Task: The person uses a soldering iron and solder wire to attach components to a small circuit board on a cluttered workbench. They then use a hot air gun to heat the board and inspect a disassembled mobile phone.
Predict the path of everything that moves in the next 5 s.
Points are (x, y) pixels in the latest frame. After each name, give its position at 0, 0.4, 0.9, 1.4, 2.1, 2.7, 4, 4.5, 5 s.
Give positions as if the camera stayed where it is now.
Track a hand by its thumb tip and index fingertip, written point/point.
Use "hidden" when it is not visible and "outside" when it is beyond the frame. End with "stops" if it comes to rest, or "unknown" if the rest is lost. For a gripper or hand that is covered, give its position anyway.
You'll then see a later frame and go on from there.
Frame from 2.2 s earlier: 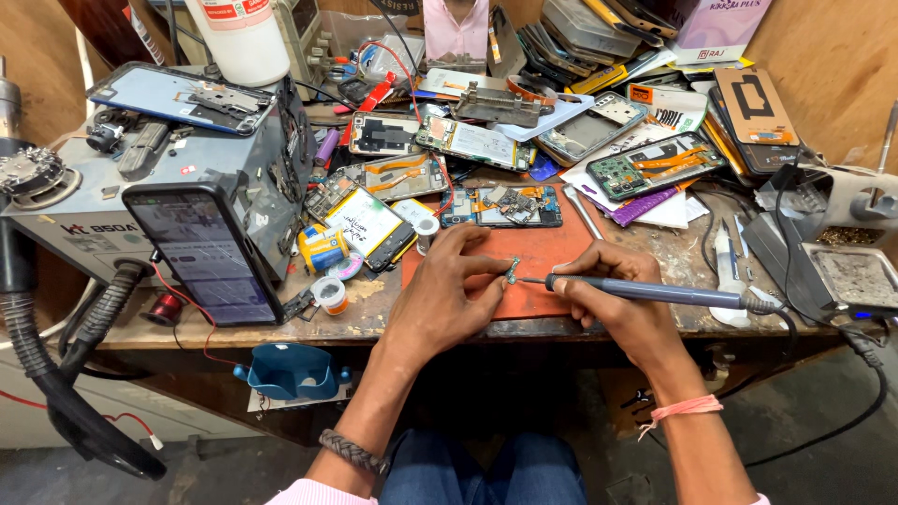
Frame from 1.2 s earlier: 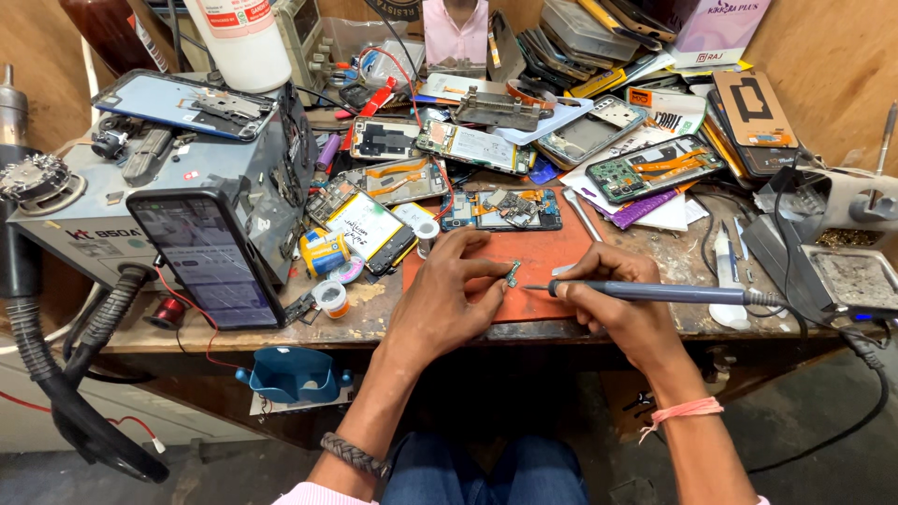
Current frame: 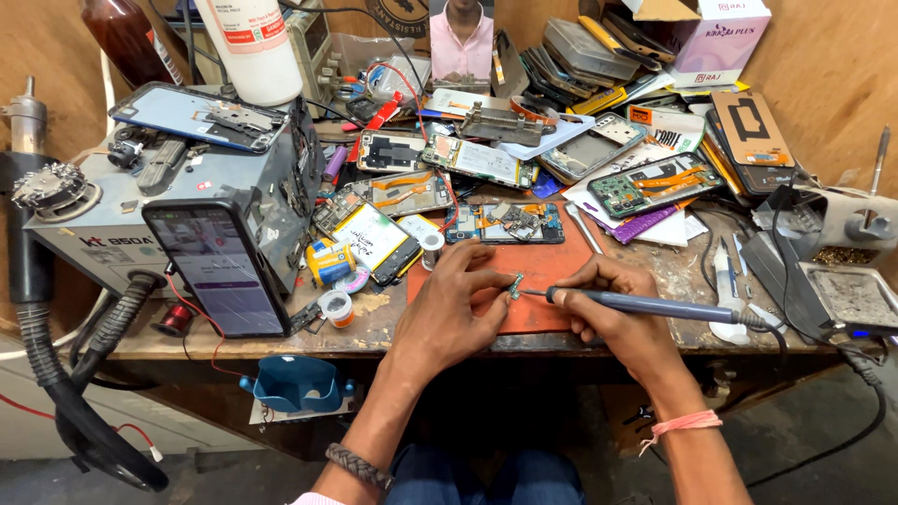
left hand: (503, 303)/(507, 280) (503, 301)/(508, 278) (502, 299)/(507, 280) (502, 301)/(510, 282) (504, 301)/(510, 285) (504, 302)/(510, 285) (394, 226)/(331, 177) (507, 277)/(511, 266) (509, 293)/(518, 281)
right hand: (563, 294)/(563, 295) (562, 296)/(564, 296) (564, 295)/(567, 293) (565, 295)/(571, 294) (565, 296)/(573, 297) (565, 297)/(573, 300) (579, 290)/(586, 295) stops

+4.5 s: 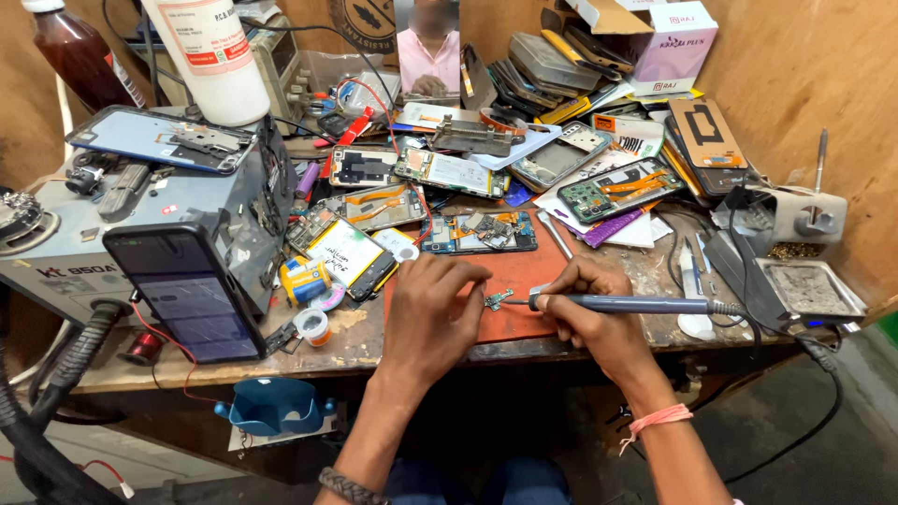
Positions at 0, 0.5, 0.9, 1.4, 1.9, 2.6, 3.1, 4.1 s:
blue-grey soldering iron: (624, 304) (628, 311) (622, 310) (620, 307) (621, 307) (622, 317) (615, 320) (612, 322)
left hand: (480, 286)/(483, 276) (483, 302)/(492, 290) (486, 305)/(490, 294) (487, 304)/(491, 293) (485, 306)/(489, 295) (484, 303)/(480, 298) (484, 306)/(485, 293) (486, 306)/(486, 301)
right hand: (545, 297)/(551, 302) (546, 295)/(553, 298) (540, 299)/(550, 303) (542, 298)/(548, 300) (545, 299)/(551, 301) (544, 295)/(543, 284) (539, 301)/(544, 299) (536, 302)/(543, 301)

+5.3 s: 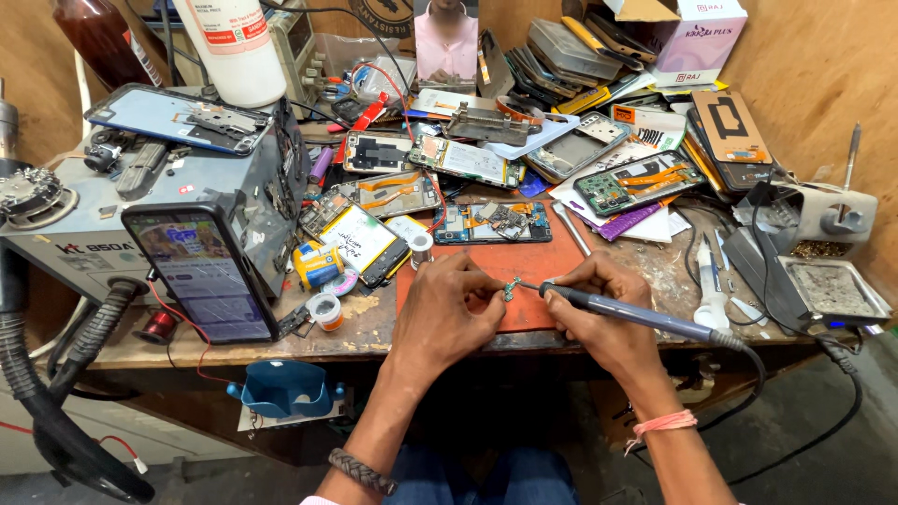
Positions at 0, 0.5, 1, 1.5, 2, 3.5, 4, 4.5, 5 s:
blue-grey soldering iron: (629, 313) (632, 301) (645, 295) (647, 302) (649, 302) (643, 308) (631, 310) (635, 306) (639, 305)
small green circuit board: (511, 288) (511, 287) (508, 289) (496, 300) (502, 295) (482, 297) (489, 298) (464, 291) (463, 289)
left hand: (498, 296)/(498, 290) (500, 298)/(499, 291) (492, 276)/(483, 268) (476, 287)/(491, 248) (489, 301)/(495, 248) (490, 287)/(488, 255) (488, 309)/(491, 266) (486, 289)/(490, 255) (472, 286)/(463, 252)
right hand: (549, 292)/(559, 289) (548, 281)/(564, 287) (572, 261)/(568, 256) (568, 265)/(566, 260) (573, 267)/(569, 261) (567, 288)/(569, 289) (556, 289)/(559, 278) (565, 281)/(566, 275) (568, 279)/(569, 273)

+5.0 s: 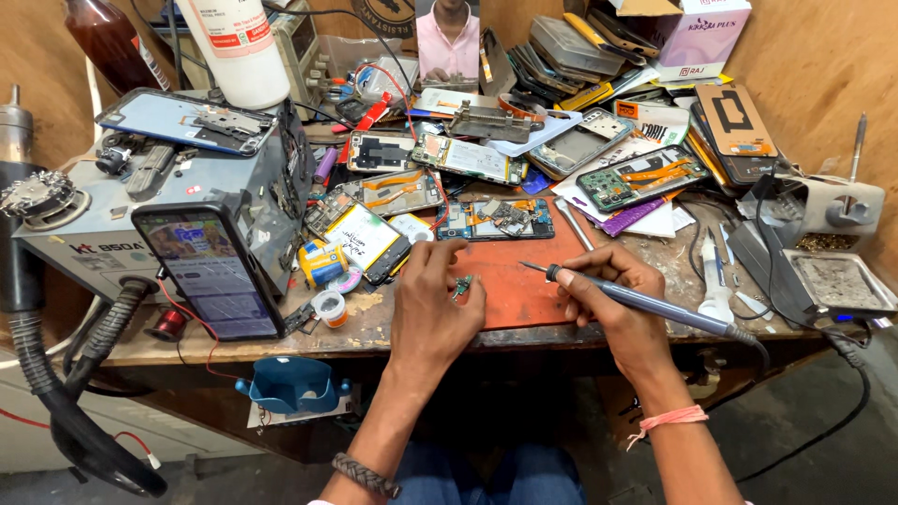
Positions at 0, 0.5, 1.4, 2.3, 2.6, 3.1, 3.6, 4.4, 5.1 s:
blue-grey soldering iron: (637, 300) (637, 300) (636, 301) (631, 302) (623, 302) (621, 303) (617, 306) (615, 308) (605, 326)
small green circuit board: (462, 288) (476, 281) (481, 281) (493, 284) stops
left hand: (471, 284)/(461, 250) (473, 263)/(476, 249) (489, 287)/(476, 267) (488, 296)/(482, 272) (488, 299)/(481, 280) (489, 301)/(485, 284) stops
right hand: (565, 275)/(567, 270) (565, 275)/(566, 269) (565, 275)/(566, 268) (559, 285)/(555, 277) (550, 288)/(546, 277) (547, 290)/(543, 279) (542, 293)/(541, 281) (542, 295)/(541, 282) (536, 309)/(535, 290)

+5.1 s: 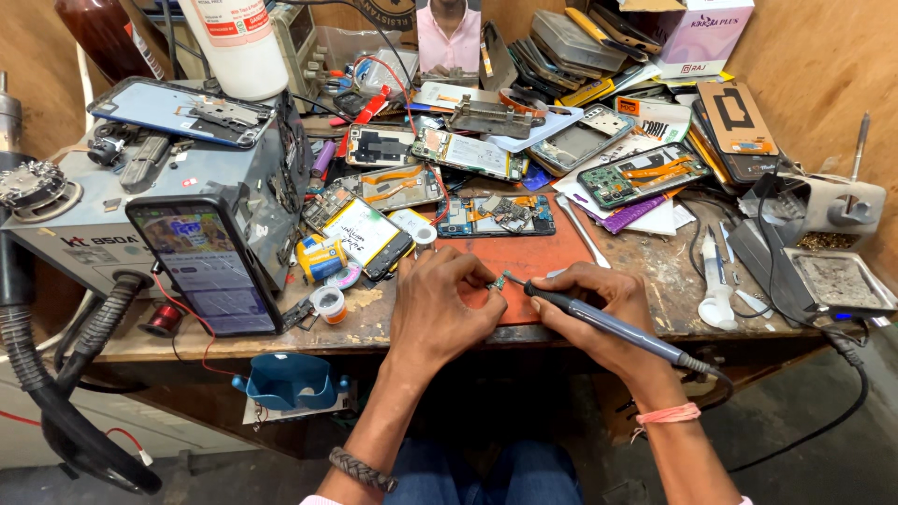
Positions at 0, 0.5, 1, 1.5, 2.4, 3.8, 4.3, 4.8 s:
blue-grey soldering iron: (608, 323) (608, 325) (617, 309) (618, 303) (616, 311) outside outside outside
right hand: (538, 304)/(537, 286) (538, 305)/(537, 286) (542, 290)/(541, 282) (543, 288)/(540, 280) (540, 291)/(540, 278) (856, 193)/(864, 203) (841, 215)/(873, 198) (603, 288)/(628, 260)

